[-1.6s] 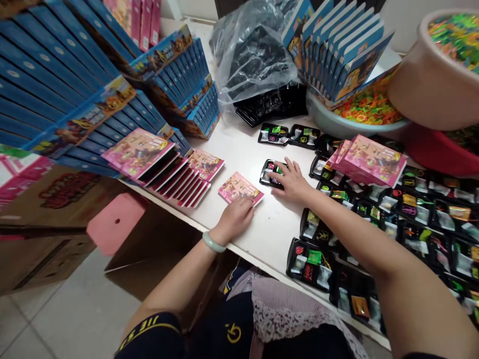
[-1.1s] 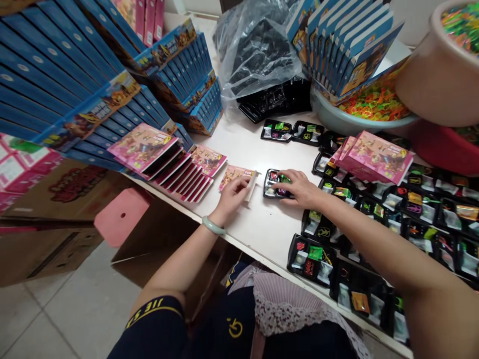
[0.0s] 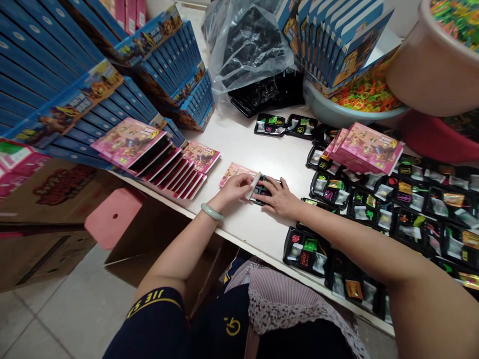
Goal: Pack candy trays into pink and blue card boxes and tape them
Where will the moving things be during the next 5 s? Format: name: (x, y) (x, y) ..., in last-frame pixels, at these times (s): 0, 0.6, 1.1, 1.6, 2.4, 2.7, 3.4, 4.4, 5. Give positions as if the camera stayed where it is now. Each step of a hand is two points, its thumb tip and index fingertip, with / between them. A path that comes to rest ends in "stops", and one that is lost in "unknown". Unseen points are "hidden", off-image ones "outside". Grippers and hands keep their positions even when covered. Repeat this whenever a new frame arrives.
pink card box: (237, 178) (243, 183) (246, 185) (260, 174) (195, 150) stops
pink card box: (372, 147) (372, 147) (372, 147) (372, 147) (372, 147) (367, 138) (280, 135) (221, 189) (234, 192)
black candy tray: (264, 190) (271, 192) (274, 194) hidden hidden hidden hidden hidden hidden
black candy tray: (270, 125) (270, 125) (270, 125) (270, 125) (270, 125) (266, 123) hidden (266, 183) (262, 194)
left hand: (253, 188)/(249, 188) (263, 189)/(260, 192) (269, 191)/(265, 196) (276, 191)/(276, 196) (262, 146)/(269, 138) (380, 157)/(396, 148) (271, 151)/(286, 140) (232, 191)/(230, 197) (253, 195)/(248, 200)
right hand: (261, 208)/(252, 197) (265, 203)/(263, 192) (277, 199)/(275, 198) (273, 189)/(276, 187) unknown

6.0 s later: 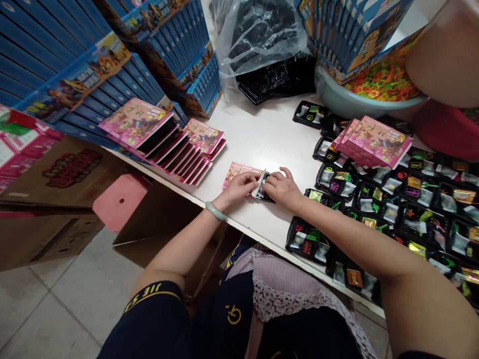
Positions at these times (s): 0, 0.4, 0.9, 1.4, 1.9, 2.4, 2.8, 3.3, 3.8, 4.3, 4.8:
pink card box: (241, 177) (242, 177) (244, 177) (247, 177) (260, 174) (199, 123) (198, 131) stops
pink card box: (383, 141) (383, 141) (383, 141) (383, 141) (383, 141) (383, 141) (383, 141) (375, 133) (311, 94) (246, 176) (236, 181)
black candy tray: (311, 114) (311, 114) (311, 114) (311, 114) (311, 114) (311, 114) (311, 114) (311, 114) (291, 135) (273, 155) (277, 157)
left hand: (260, 184)/(253, 189) (261, 184)/(256, 187) (263, 185)/(260, 189) (268, 186)/(262, 190) (277, 187)/(272, 192) (223, 135)/(226, 134) (312, 128)/(316, 123) (407, 157)/(409, 155) (288, 100)/(296, 97) (251, 207)/(251, 196) (248, 203)/(255, 202)
right hand: (265, 188)/(264, 192) (263, 191)/(260, 193) (277, 197)/(270, 195) (276, 200)/(271, 201) (276, 185)/(282, 187) (210, 133)/(210, 136) unknown

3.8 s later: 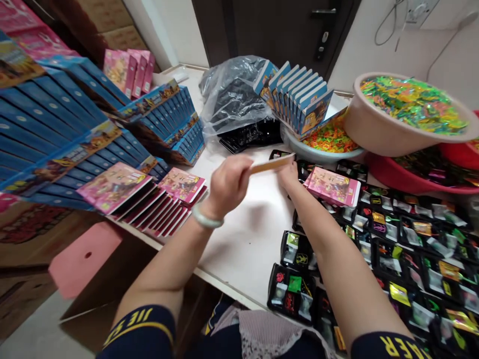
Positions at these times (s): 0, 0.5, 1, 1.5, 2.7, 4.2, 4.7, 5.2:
pink card box: (269, 165) (228, 224) (218, 232) (216, 232) (219, 232) (189, 177) (185, 181) (185, 181)
black candy tray: (269, 181) (255, 199) (259, 201) (259, 201) (248, 233) hidden hidden hidden
small green candy packet: hidden (272, 181) (272, 181) (261, 197) hidden hidden hidden hidden
left hand: (250, 173)/(257, 169) (231, 259)/(232, 247) (228, 256)/(234, 254) (229, 253)/(235, 252) (236, 237)/(232, 243) (206, 190)/(211, 188) (319, 199)/(326, 193) (360, 193)/(364, 192)

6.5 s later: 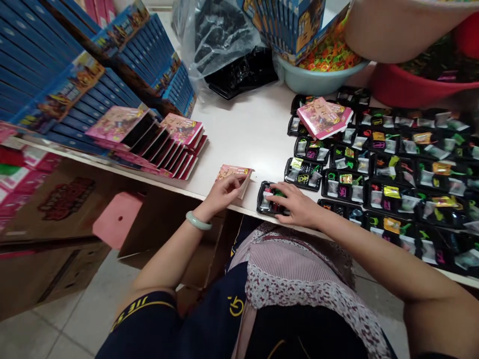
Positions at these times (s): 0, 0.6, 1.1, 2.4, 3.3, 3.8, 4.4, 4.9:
pink card box: (234, 179) (240, 179) (248, 181) (173, 121) stops
pink card box: (320, 117) (320, 117) (320, 117) (316, 105) (247, 170) (241, 170) (245, 172) (245, 169)
black candy tray: (275, 199) (265, 191) (273, 196) hidden hidden hidden hidden hidden
black candy tray: (303, 174) (303, 174) (303, 174) (303, 174) (283, 180) (281, 179) (271, 182) (270, 181)
left hand: (243, 189)/(239, 193) (254, 191)/(250, 193) (261, 196)/(260, 199) (326, 130)/(330, 117) (253, 188)/(260, 187) (252, 181)/(250, 184) (261, 178)/(255, 180) (261, 176)/(256, 178)
right hand: (279, 215)/(266, 200) (260, 204)/(256, 190) (275, 202)/(271, 201) unknown

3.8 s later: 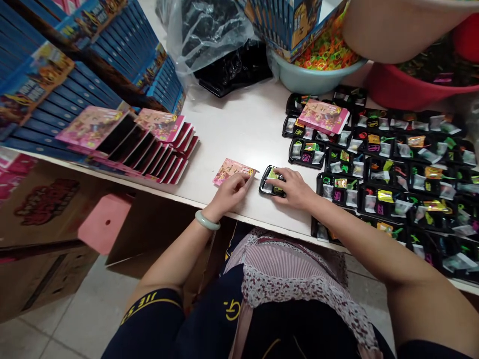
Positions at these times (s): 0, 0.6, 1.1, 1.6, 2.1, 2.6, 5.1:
pink card box: (234, 176) (239, 177) (238, 174) (240, 174) (245, 176) (243, 160) (155, 112)
pink card box: (324, 116) (324, 116) (324, 116) (324, 116) (324, 116) (324, 116) (314, 110)
black candy tray: (275, 182) (266, 185) (264, 184) (265, 184) (271, 188) (267, 168) hidden
black candy tray: (307, 153) (307, 153) (307, 153) (307, 153) (307, 153) (307, 153) (317, 155)
left hand: (246, 188)/(243, 192) (255, 185)/(249, 186) (255, 182)/(249, 185) (256, 183)/(251, 186) (263, 186)/(262, 187) (260, 173)/(255, 177) (337, 122)/(344, 111)
right hand: (273, 198)/(265, 184) (262, 202)/(257, 185) (263, 202)/(257, 190) (261, 198)/(255, 187) (276, 199)/(271, 200) (265, 170)/(268, 168) (304, 160)/(298, 157)

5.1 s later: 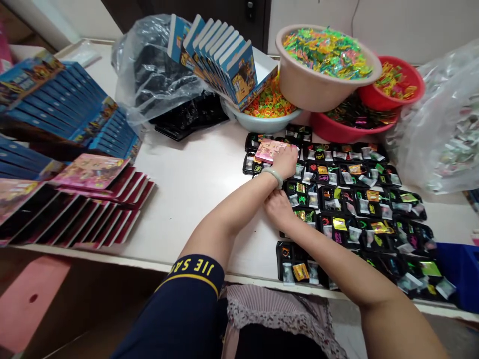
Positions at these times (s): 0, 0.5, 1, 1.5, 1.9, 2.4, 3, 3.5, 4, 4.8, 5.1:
pink card box: (271, 152) (221, 179) (196, 222) (194, 223) (195, 221) (200, 224) (200, 223) (220, 225) (153, 166) (69, 175) (69, 175)
black candy tray: (278, 193) (260, 199) (240, 218) (241, 219) (240, 219) (225, 231) (228, 232) hidden hidden hidden hidden
bunch of blue card boxes: (214, 55) (214, 55) (214, 55) (214, 55) (214, 55) (214, 55) (214, 55) (214, 55) (214, 55) (214, 55) (205, 62)
left hand: (290, 163)/(295, 153) (211, 192)/(215, 192) (211, 244)/(212, 237) (209, 237)/(206, 244) (206, 231)/(201, 237) (211, 231)/(206, 236) (219, 229)/(213, 236) (233, 234)/(235, 233) (171, 197)/(181, 195) (168, 69)/(161, 73) (178, 50)/(171, 58)
right hand: (266, 201)/(262, 196) (257, 210)/(254, 211) (242, 232)/(234, 216) (246, 230)/(237, 215) (245, 231)/(235, 220) (230, 242)/(219, 230) (232, 243)/(227, 232) (236, 236)/(238, 234) (178, 197)/(179, 191) (219, 109)/(227, 102) (233, 78)/(252, 73)

